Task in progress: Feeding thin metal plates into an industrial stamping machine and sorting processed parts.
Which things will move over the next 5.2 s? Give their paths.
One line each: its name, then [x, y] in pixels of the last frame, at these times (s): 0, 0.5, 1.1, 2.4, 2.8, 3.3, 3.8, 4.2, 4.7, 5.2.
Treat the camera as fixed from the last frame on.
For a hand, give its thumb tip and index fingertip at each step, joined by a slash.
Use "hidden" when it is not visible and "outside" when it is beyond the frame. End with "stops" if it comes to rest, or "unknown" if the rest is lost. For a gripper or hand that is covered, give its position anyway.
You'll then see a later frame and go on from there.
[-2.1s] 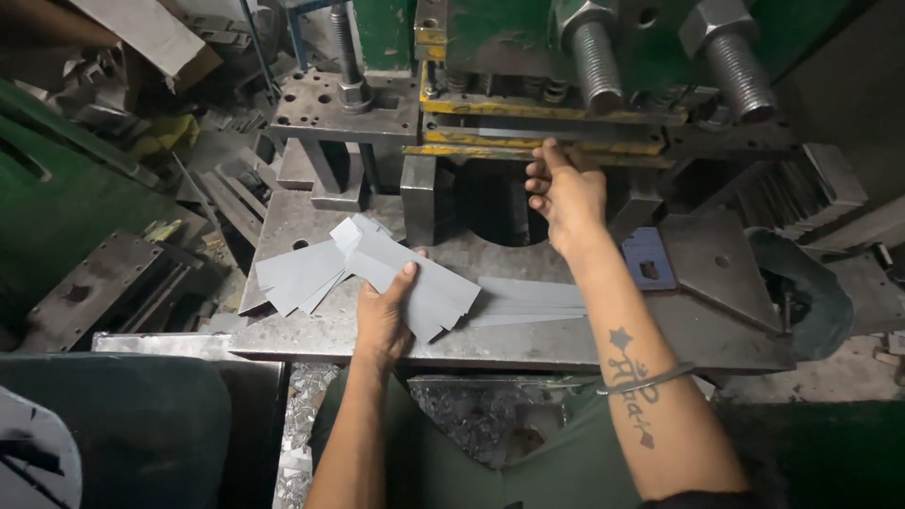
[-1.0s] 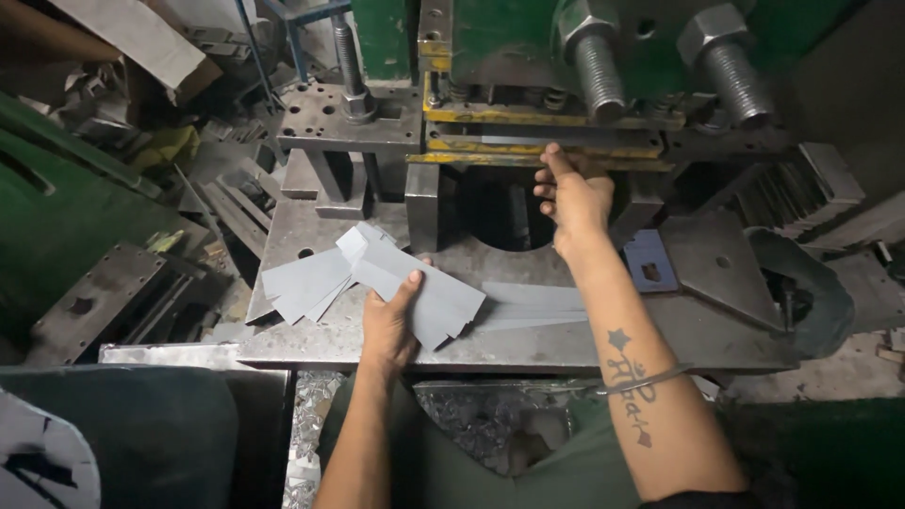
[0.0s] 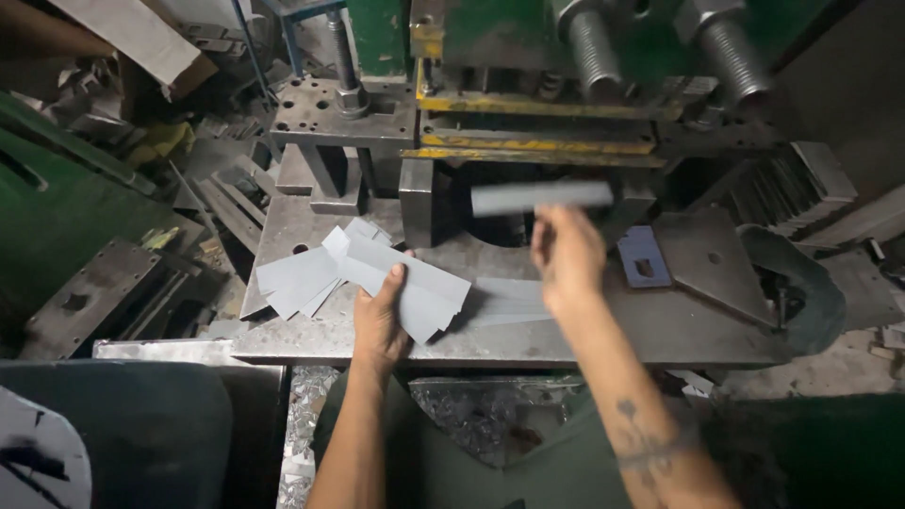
thin grey metal plate: [542, 197] [532, 285] [532, 285] [532, 285] [532, 285] [532, 285] hidden hidden hidden hidden
thin grey metal plate: hidden hidden [512, 208] [534, 134] [538, 154] [543, 182] [535, 287] stops
left hand: [402, 262]/[394, 256] [411, 266]/[400, 265] [412, 263]/[408, 262] [407, 264]/[406, 262] [407, 265]/[405, 263] [401, 265]/[400, 262] [402, 267]/[401, 264] [391, 267]/[401, 266] [380, 267]/[401, 262] [409, 275]/[414, 263]
right hand: [542, 205]/[547, 213] [508, 270]/[505, 282] [509, 223]/[523, 219] [560, 139]/[567, 157] [556, 139]/[567, 157] [554, 189]/[557, 197] [540, 310]/[533, 326] [528, 320]/[524, 330] stops

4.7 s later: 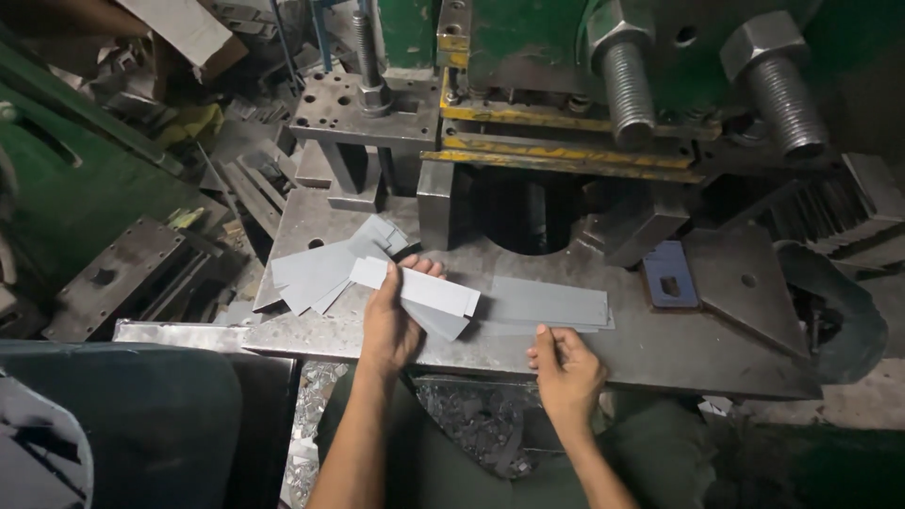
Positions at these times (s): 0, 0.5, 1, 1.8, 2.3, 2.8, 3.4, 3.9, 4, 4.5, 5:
bunch of thin grey metal plates: [414, 293] [415, 287] [414, 294] [428, 290] [434, 291] [427, 291] [425, 279] [413, 275] [411, 279] [415, 290] [409, 287]
thin grey metal plate: hidden hidden [441, 281] [556, 136] [557, 133] [557, 134] [563, 185] [568, 232] [563, 279] [548, 299] [548, 299]
thin grey metal plate: hidden hidden hidden hidden hidden hidden hidden hidden hidden [447, 282] [568, 149]
left hand: [391, 266]/[413, 261] [419, 276]/[426, 263] [444, 280]/[427, 273] [446, 270]/[441, 271] [454, 273]/[448, 272] [437, 268]/[438, 270] [421, 267]/[426, 255] [418, 268]/[415, 252] [421, 268]/[415, 256] [447, 280]/[434, 271] [423, 263]/[423, 259]
right hand: [542, 332]/[539, 344] [542, 333]/[537, 341] [518, 297]/[511, 302] [571, 148]/[572, 148] [579, 140]/[581, 151] [578, 138]/[583, 153] [581, 147]/[582, 152] [574, 240]/[577, 246] [566, 282]/[566, 287] [473, 290]/[478, 286] [567, 164]/[573, 169]

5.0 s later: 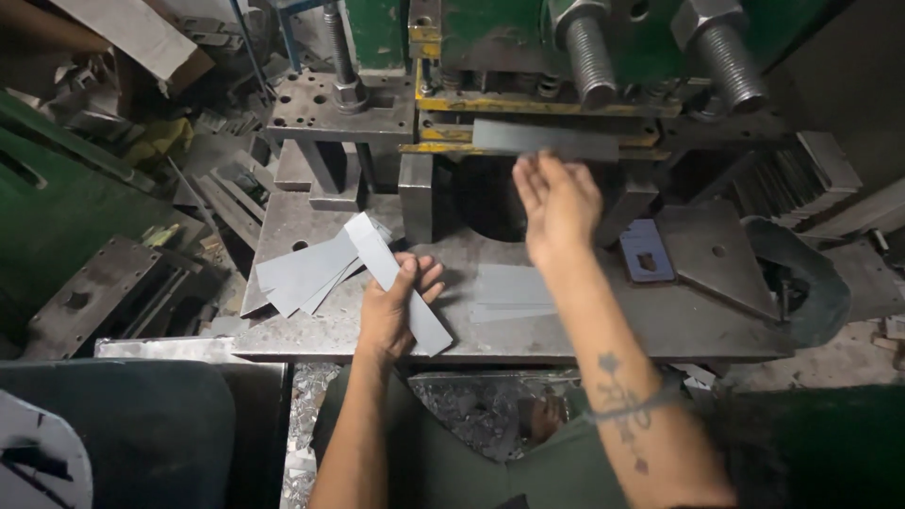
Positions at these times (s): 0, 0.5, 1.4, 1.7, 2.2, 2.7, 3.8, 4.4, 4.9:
thin grey metal plate: [544, 140] [528, 128] [531, 130] [536, 156] [546, 202] [536, 285] stops
thin grey metal plate: hidden hidden hidden hidden hidden [431, 279] [527, 130] [529, 128] [532, 187]
right hand: [544, 155]/[551, 160] [553, 134]/[550, 143] [554, 137]/[558, 151] [557, 144]/[557, 148] [553, 213]/[552, 215] [492, 278]/[494, 280] [545, 140]/[540, 147] [553, 134]/[555, 146] [551, 138]/[557, 151]

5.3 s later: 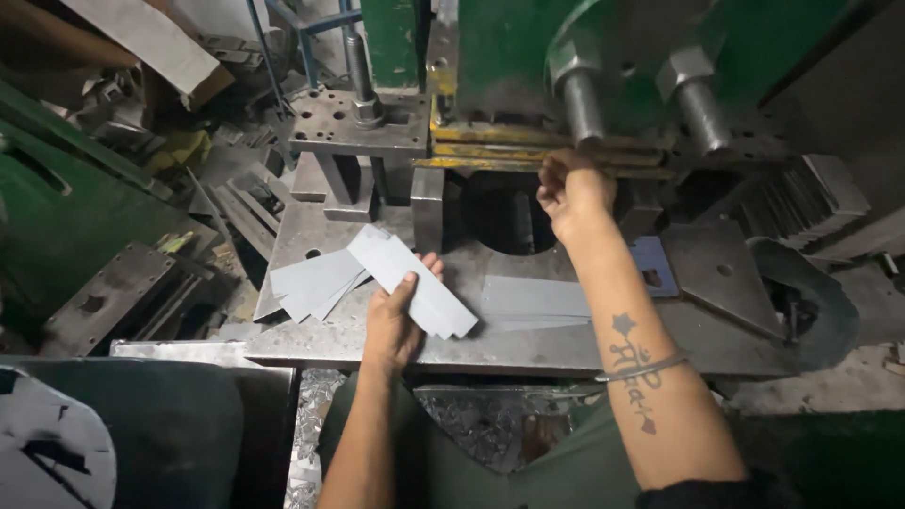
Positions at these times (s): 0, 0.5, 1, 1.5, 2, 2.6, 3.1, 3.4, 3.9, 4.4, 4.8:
bunch of thin grey metal plates: [413, 284] [394, 290] [401, 296] [409, 294] [410, 290] [414, 290] [411, 290] [411, 288] [410, 286] [399, 285] [400, 282]
thin grey metal plate: [535, 235] [538, 293] [534, 291] [534, 291] [534, 291] [534, 291] [534, 291] [534, 291] [534, 291] hidden hidden
thin grey metal plate: hidden [426, 285] [436, 291] [537, 150] [541, 146] [533, 140] [533, 143] [537, 151] [545, 165] [536, 293] [536, 293]
left hand: [414, 278]/[414, 257] [416, 272]/[407, 266] [430, 280]/[416, 270] [418, 275]/[411, 267] [420, 273]/[414, 266] [421, 275]/[414, 267] [422, 274]/[416, 266] [422, 274]/[415, 265] [420, 271]/[412, 264] [430, 278]/[420, 270] [436, 282]/[426, 274]
right hand: [557, 154]/[566, 155] [541, 296]/[543, 304] [452, 298]/[452, 291] [538, 157]/[548, 166] [541, 155]/[534, 159] [544, 145]/[535, 158] [551, 148]/[545, 161] [551, 149]/[546, 156] [543, 179]/[545, 185] [503, 310]/[500, 318] [449, 313]/[448, 310]

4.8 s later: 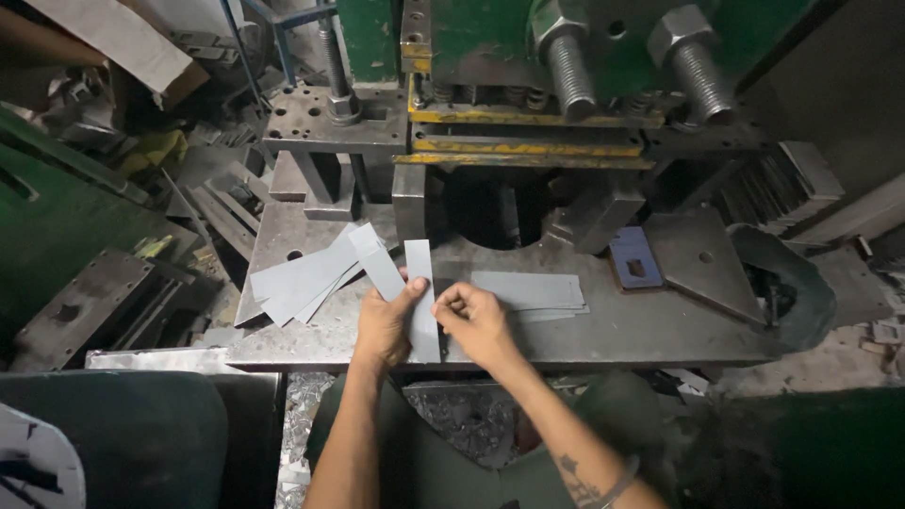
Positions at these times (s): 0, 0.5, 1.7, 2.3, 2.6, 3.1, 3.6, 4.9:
bunch of thin grey metal plates: [387, 280] [392, 291] [395, 288] [391, 288] [389, 289] [393, 287] [388, 284] [406, 274]
thin grey metal plate: [423, 301] [535, 165] [522, 136] [516, 137] [522, 186] [532, 271] [525, 261] [525, 261]
left hand: [424, 280]/[413, 272] [393, 261]/[408, 263] [391, 260]/[407, 262] [388, 259]/[404, 259] [388, 260]/[404, 260] [383, 259]/[404, 259] [399, 284]/[398, 254] [427, 260]/[413, 270]
right hand: [437, 310]/[436, 307] [535, 181]/[538, 185] [542, 141]/[546, 155] [544, 143]/[546, 157] [553, 148]/[548, 154] [533, 279]/[535, 287] [515, 306]/[511, 320] [511, 308]/[507, 321]

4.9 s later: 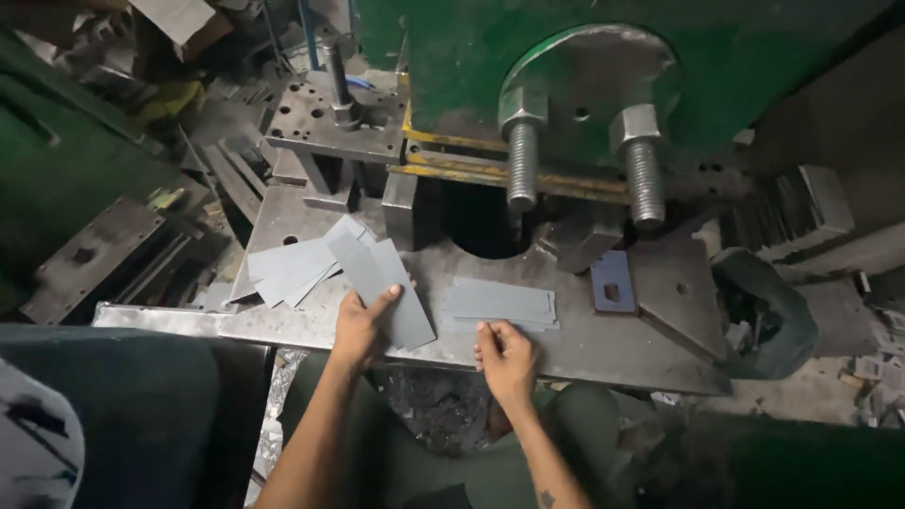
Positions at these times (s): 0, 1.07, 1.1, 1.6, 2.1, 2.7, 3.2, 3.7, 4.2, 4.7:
bunch of thin grey metal plates: [386, 290] [380, 298] [380, 297] [382, 296] [383, 297] [383, 297] [388, 297] [382, 301] [388, 310] [393, 317]
thin grey metal plate: hidden [483, 241] [491, 229] [495, 166] [502, 166] [501, 164] [501, 162] [507, 176] [514, 191] [499, 302]
left hand: [406, 280]/[395, 285] [398, 292]/[397, 279] [399, 291]/[397, 279] [401, 291]/[400, 278] [400, 291]/[400, 278] [400, 290]/[400, 277] [396, 284]/[403, 277] [392, 304]/[392, 281] [405, 304]/[390, 300] [398, 313]/[388, 309]
right hand: [483, 328]/[478, 339] [475, 253]/[489, 253] [484, 242]/[499, 245] [513, 175]/[514, 175] [529, 186]/[538, 183] [527, 197]/[539, 183] [525, 196]/[540, 181] [536, 193]/[547, 180] [528, 205]/[533, 207] [494, 310]/[490, 318]

